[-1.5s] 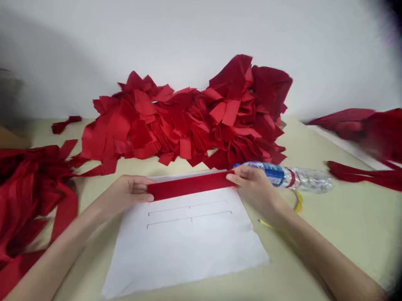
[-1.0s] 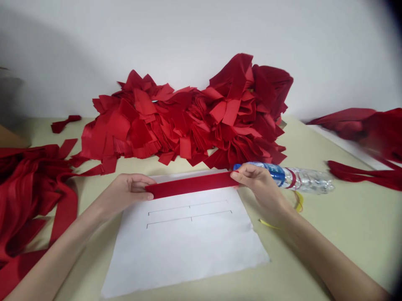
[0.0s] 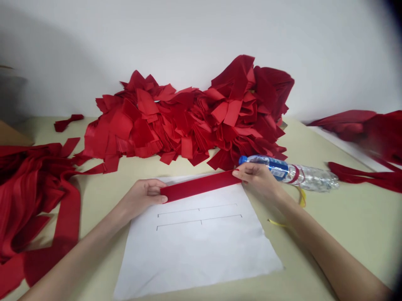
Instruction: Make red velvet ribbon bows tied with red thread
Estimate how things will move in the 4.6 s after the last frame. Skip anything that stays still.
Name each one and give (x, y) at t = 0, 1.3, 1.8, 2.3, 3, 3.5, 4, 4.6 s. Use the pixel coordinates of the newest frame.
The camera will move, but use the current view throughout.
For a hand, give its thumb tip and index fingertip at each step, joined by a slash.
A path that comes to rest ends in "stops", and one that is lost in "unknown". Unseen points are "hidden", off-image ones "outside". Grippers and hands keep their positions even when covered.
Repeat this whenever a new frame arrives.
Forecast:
red velvet ribbon strip: (200, 186) (186, 190) (171, 197) (172, 202) (172, 189) (199, 191) stops
white paper template with marked lines: (195, 232) (182, 224) stops
left hand: (168, 198)/(169, 189) (151, 197)/(154, 188) (174, 199)/(174, 197) (177, 204)/(177, 205) (106, 159)/(109, 161) (175, 186)/(166, 191) (171, 194)/(183, 188) (170, 191)/(182, 190)
right hand: (232, 172)/(239, 178) (231, 170)/(231, 177) (173, 203)/(173, 198) (180, 208)/(177, 203) (244, 181)/(247, 170) (249, 182)/(247, 172) (247, 185)/(244, 177) (245, 185)/(242, 177)

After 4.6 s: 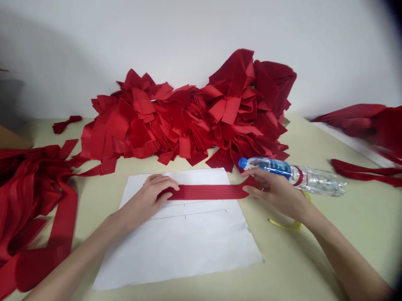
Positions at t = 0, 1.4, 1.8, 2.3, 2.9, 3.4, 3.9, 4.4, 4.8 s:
red velvet ribbon strip: (195, 192) (181, 193) (183, 192) (184, 193) (184, 193) stops
left hand: (167, 193)/(179, 191) (167, 194)/(176, 199) (169, 192)/(175, 190) (172, 197)/(178, 192) (172, 198)/(178, 193) (177, 191)/(176, 201) (178, 191)/(175, 197) (177, 188)/(179, 187) (177, 189)/(180, 188)
right hand: (245, 186)/(242, 177) (184, 197)/(183, 191) (196, 195)/(191, 188) (197, 197)/(192, 192) (196, 198)/(193, 193) (194, 200)/(193, 196) (216, 194)/(212, 194) stops

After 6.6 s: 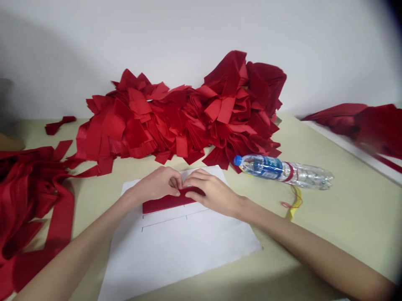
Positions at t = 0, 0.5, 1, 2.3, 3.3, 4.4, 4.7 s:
red velvet ribbon strip: (180, 199) (179, 199) (182, 197) (184, 201) (184, 187) (187, 202) (185, 202)
left hand: (180, 193)/(181, 191) (180, 193)/(181, 192) (180, 199)/(179, 199) (179, 195)/(179, 194) (176, 189)/(181, 193) (183, 198)/(182, 205) (182, 196)/(181, 203)
right hand: (188, 194)/(183, 191) (189, 204)/(187, 200) (190, 204)/(188, 202) (189, 192)/(186, 192) (193, 190)/(192, 191) (191, 199)/(189, 201) (193, 196)/(188, 199)

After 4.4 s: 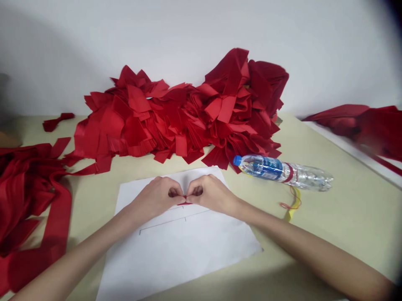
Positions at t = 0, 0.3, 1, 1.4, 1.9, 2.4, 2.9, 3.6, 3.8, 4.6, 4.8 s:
left hand: (182, 198)/(181, 205) (181, 196)/(180, 202) (178, 197)/(180, 203) (173, 204)/(178, 212) (180, 201)/(178, 207) (176, 199)/(175, 207) (176, 205)/(174, 210) (177, 212)/(176, 217) (179, 209)/(175, 217) (176, 201)/(176, 206) (176, 201)/(174, 211)
right hand: (190, 198)/(188, 200) (191, 196)/(186, 199) (190, 197)/(190, 199) (194, 200)/(188, 203) (188, 200)/(192, 201) (189, 199)/(187, 199) (189, 202)/(192, 202) (191, 206)/(194, 208) (188, 205)/(193, 205) (184, 201)/(188, 198) (184, 200)/(191, 200)

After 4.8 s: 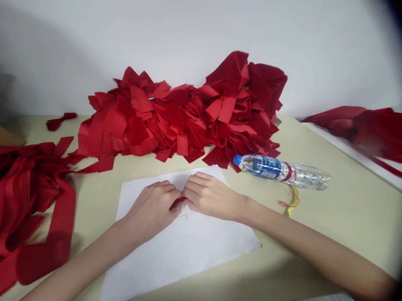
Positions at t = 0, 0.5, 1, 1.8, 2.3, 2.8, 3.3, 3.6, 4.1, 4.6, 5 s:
red velvet ribbon strip: (182, 199) (174, 192) (177, 197) (178, 196) (178, 198) (181, 202) (182, 200) (176, 198) (178, 198) (179, 196) (185, 198)
plastic water bottle with blue cap: (282, 171) (282, 171) (282, 171) (282, 171) (281, 171) (284, 180) (299, 213) (296, 209) (294, 203) stops
thin red thread: (283, 204) (283, 204) (284, 204) (284, 203) (299, 191) (226, 190) (189, 193) (189, 189) (185, 193) (188, 189) (181, 197)
yellow plastic strip: (291, 207) (291, 207) (291, 207) (291, 207) (283, 202) (289, 198) (267, 168) stops
left hand: (178, 199)/(176, 208) (175, 187)/(180, 194) (177, 193)/(177, 204) (177, 193)/(180, 200) (178, 194)/(183, 200) (180, 199)/(186, 203) (183, 198)/(192, 198) (176, 196)/(182, 197) (179, 193)/(184, 196) (179, 193)/(186, 191) (186, 195)/(193, 193)
right hand: (186, 197)/(192, 197) (216, 179)/(210, 171) (253, 161)/(246, 156) (289, 204)/(286, 201) (302, 185)/(301, 184) (228, 181)/(227, 188) (190, 191)/(189, 188) (195, 186)/(192, 187) (187, 194)/(185, 195) (192, 185)/(190, 191) (182, 198)/(179, 204)

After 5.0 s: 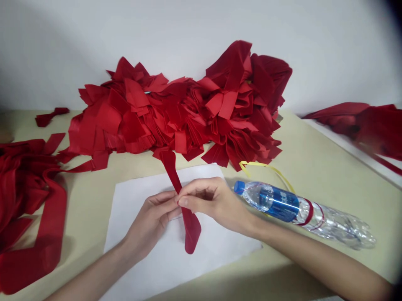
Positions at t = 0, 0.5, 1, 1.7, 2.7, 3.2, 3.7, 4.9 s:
red velvet ribbon strip: (182, 199) (180, 205) (177, 203) (181, 205) (182, 200) (183, 207) (183, 208) (179, 200)
thin red thread: (178, 199) (185, 191) (193, 186) (186, 200) (182, 200) (183, 206) (184, 207) (189, 190)
left hand: (184, 195)/(192, 194) (181, 202)/(187, 203) (178, 200)/(182, 205) (182, 202)/(187, 204) (182, 197)/(182, 205) (184, 206)/(182, 210) (186, 207)/(184, 210) (178, 194)/(185, 203)
right hand: (179, 201)/(176, 207) (192, 186)/(188, 190) (212, 173)/(200, 169) (189, 196)/(189, 204) (186, 197)/(189, 205) (189, 204)/(190, 210) (189, 205)/(189, 211) (193, 185)/(198, 194)

